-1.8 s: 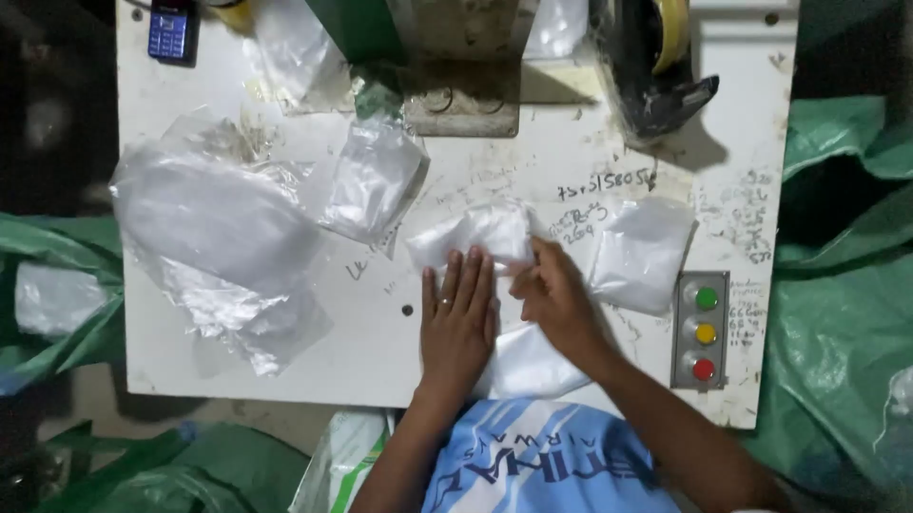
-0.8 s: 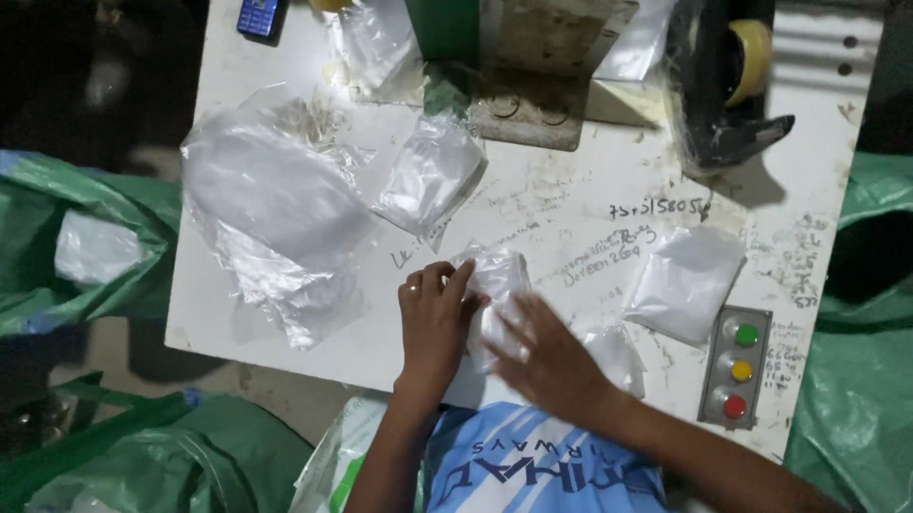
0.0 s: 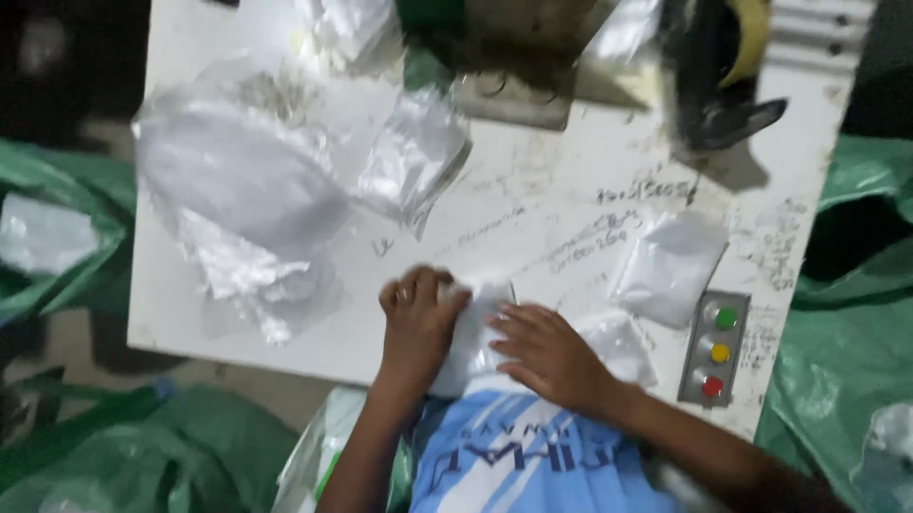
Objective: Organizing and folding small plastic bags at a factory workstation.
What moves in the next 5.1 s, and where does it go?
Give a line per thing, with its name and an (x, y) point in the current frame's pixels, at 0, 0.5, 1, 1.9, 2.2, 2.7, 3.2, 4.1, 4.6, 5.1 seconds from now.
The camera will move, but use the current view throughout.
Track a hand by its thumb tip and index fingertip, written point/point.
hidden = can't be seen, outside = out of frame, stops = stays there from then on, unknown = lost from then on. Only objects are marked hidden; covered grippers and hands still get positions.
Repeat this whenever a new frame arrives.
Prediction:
small folded packet of plastic bags: (478, 335) (502, 353) (518, 330) (556, 307) (641, 373) outside hidden hidden hidden hidden
small folded packet of plastic bags: (616, 351) (616, 351) (616, 351) (616, 351) (676, 361) (741, 373) (565, 314) (547, 347) (605, 358) (632, 328)
left hand: (464, 306)/(466, 300) (488, 323)/(474, 312) (486, 350)/(480, 354) (578, 349)/(572, 354) (612, 345)/(598, 343) (633, 373)/(676, 338) (509, 306)/(506, 278) (513, 333)/(510, 328) (514, 329)/(494, 340) (549, 327)/(550, 336)
right hand: (495, 372)/(488, 345) (504, 326)/(510, 311) (820, 79)/(828, 83) (581, 331)/(586, 342) (632, 341)/(633, 301) outside (532, 379)/(529, 350) (534, 336)/(537, 322) (704, 212)/(696, 199) (767, 145)/(757, 178)

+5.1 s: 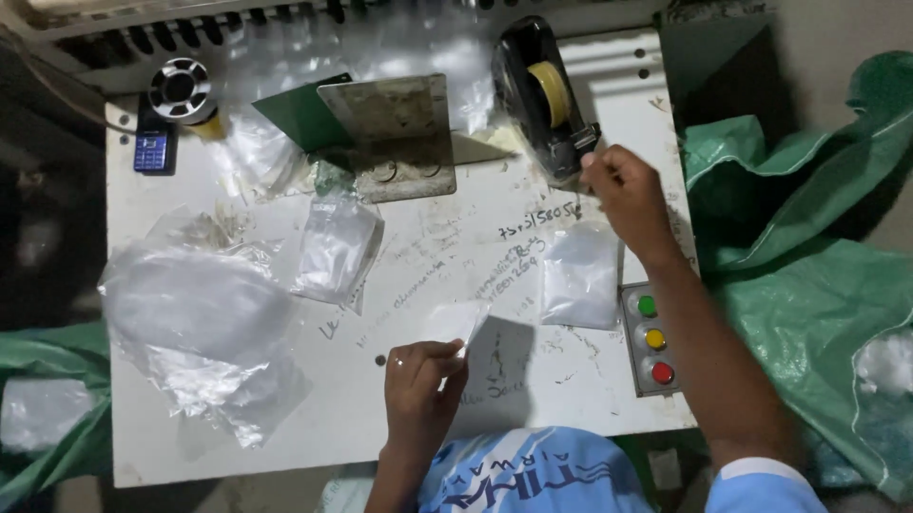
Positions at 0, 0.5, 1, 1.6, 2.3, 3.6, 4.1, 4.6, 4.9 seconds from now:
small folded packet of plastic bags: (456, 331) (490, 321) (692, 337) hidden hidden hidden hidden hidden hidden
small folded packet of plastic bags: (581, 276) (581, 276) (585, 273) (483, 353) (506, 391) (528, 336) (577, 285) (718, 339) hidden
left hand: (462, 356)/(457, 363) (509, 348)/(512, 344) (603, 265)/(586, 240) (469, 335)/(467, 323) (484, 375)/(475, 372) (495, 327)/(482, 327) (373, 295)/(375, 289) (424, 308)/(428, 307) (408, 298)/(413, 299)
right hand: (585, 160)/(590, 186) (525, 325)/(555, 353) (717, 310)/(723, 331) (495, 377)/(494, 341) (514, 352)/(501, 326) (510, 319)/(526, 287) (573, 278)/(583, 254) (736, 320)/(725, 298) (779, 216)/(811, 202)

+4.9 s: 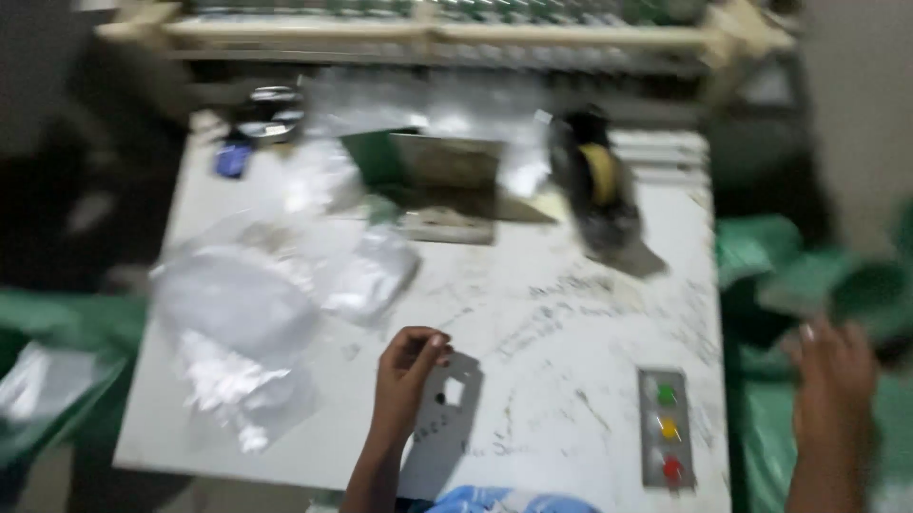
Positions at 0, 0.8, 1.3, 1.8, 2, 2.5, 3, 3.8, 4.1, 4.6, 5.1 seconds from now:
stack of small clear plastic bags: (321, 174) (321, 174) (317, 143) (256, 133) (432, 306) (435, 377) stops
stack of small clear plastic bags: (525, 157) (525, 157) (519, 121) (544, 122) (589, 269) (585, 349) stops
left hand: (439, 340)/(442, 340) (265, 137)/(301, 153) (341, 123)/(340, 155) (287, 145)/(297, 148) (414, 300)/(423, 323) (364, 197)/(335, 179) (367, 193)/(359, 201) (370, 198)/(367, 208) (369, 199)/(370, 206) (356, 201)/(357, 207) (327, 189)/(324, 199)
right hand: (810, 329)/(842, 321) (574, 202)/(560, 201) (499, 130)/(503, 131) (530, 153)/(575, 128) (583, 280)/(624, 259) (459, 241)/(451, 222) (383, 142)/(380, 131) (377, 142)/(372, 130) (373, 140)/(370, 127) (373, 137)/(371, 124) (370, 158)/(364, 125)

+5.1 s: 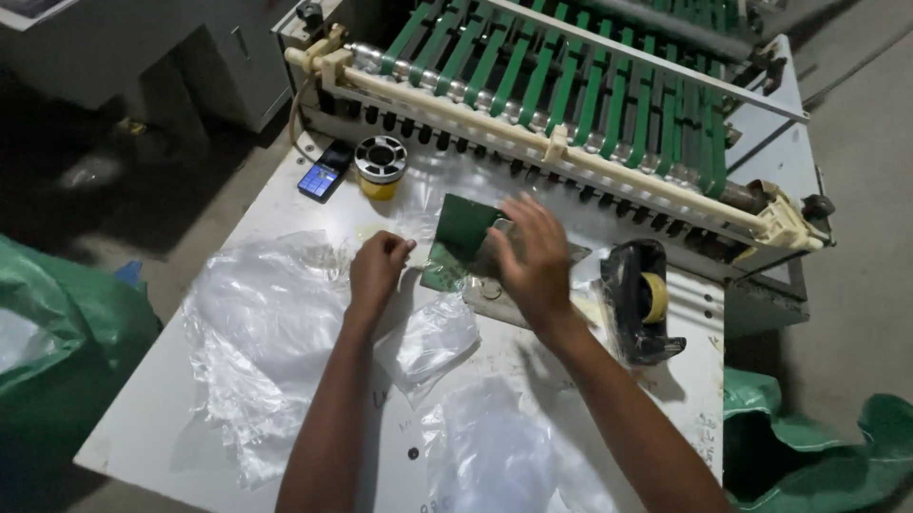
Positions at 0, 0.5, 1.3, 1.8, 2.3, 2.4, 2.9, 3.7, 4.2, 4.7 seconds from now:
stack of small clear plastic bags: (489, 446) (489, 446) (509, 474) (503, 465) outside outside outside (546, 504) (522, 496) (504, 501)
crinkled oblong packet of plastic bags: (429, 342) (438, 341) (440, 368) stops
left hand: (415, 241)/(404, 248) (432, 387)/(432, 356) (504, 464)/(440, 418) (501, 468)/(471, 468) outside outside (496, 505)/(487, 466) (360, 400)/(363, 385) (474, 450)/(475, 472) (509, 491)/(483, 503)
right hand: (491, 234)/(501, 207) (537, 443)/(540, 419) outside/(551, 492) outside/(546, 471) outside/(556, 490) outside outside/(504, 488) (542, 489)/(534, 474) (519, 499)/(543, 466) (516, 494)/(533, 451)

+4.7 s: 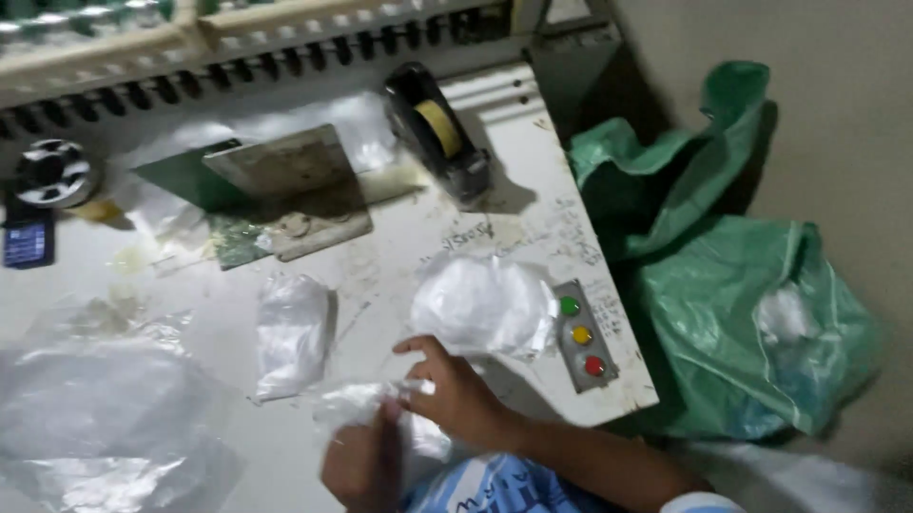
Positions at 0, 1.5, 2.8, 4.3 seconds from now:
stack of small clear plastic bags: (388, 416) (430, 435) (364, 393) (367, 279)
stack of small clear plastic bags: (482, 305) (482, 305) (482, 305) (464, 336)
left hand: (388, 405)/(376, 428) (409, 421)/(393, 411) (382, 435)/(373, 432) (431, 382)/(433, 380)
right hand: (399, 401)/(401, 353) (429, 421)/(405, 370) (448, 149)/(472, 173) (460, 328)/(483, 290)

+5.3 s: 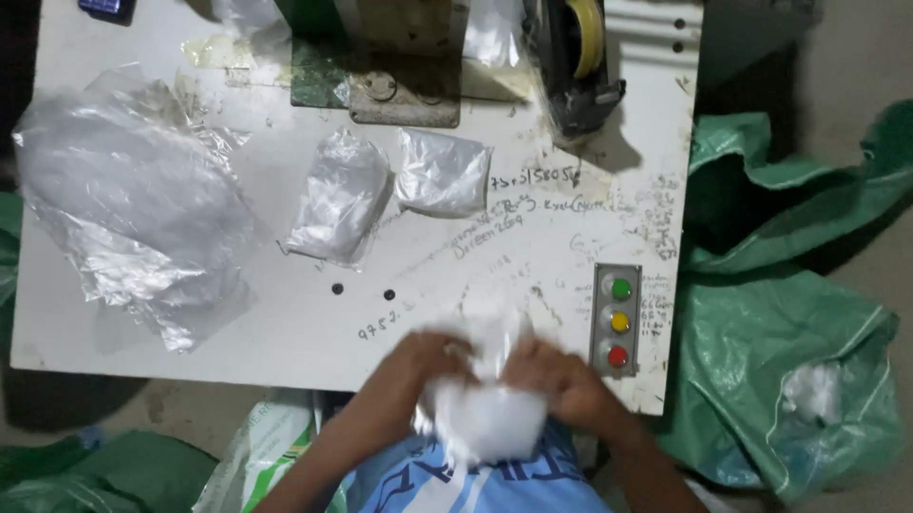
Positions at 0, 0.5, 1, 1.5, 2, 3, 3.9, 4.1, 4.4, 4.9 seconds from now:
stack of small clear plastic bags: (485, 392) (481, 387) (470, 412) (487, 276) (449, 294) (459, 296) (475, 262) (474, 250) (463, 245) (457, 267)
left hand: (466, 399)/(475, 382) (449, 419)/(448, 417) (443, 376)/(420, 411) (420, 326)/(393, 284) (258, 256)/(258, 260) (387, 261)/(399, 283) (479, 285)/(476, 267) (483, 289)/(495, 258) (481, 284)/(465, 242) (449, 265)/(440, 245)
right hand: (517, 390)/(508, 375) (508, 352)/(503, 347) (475, 396)/(452, 402) (478, 302)/(479, 300) (403, 318)/(407, 297) (455, 292)/(458, 278) (538, 256)/(520, 253) (518, 266)/(514, 255) (496, 258)/(498, 236) (454, 354)/(442, 318)

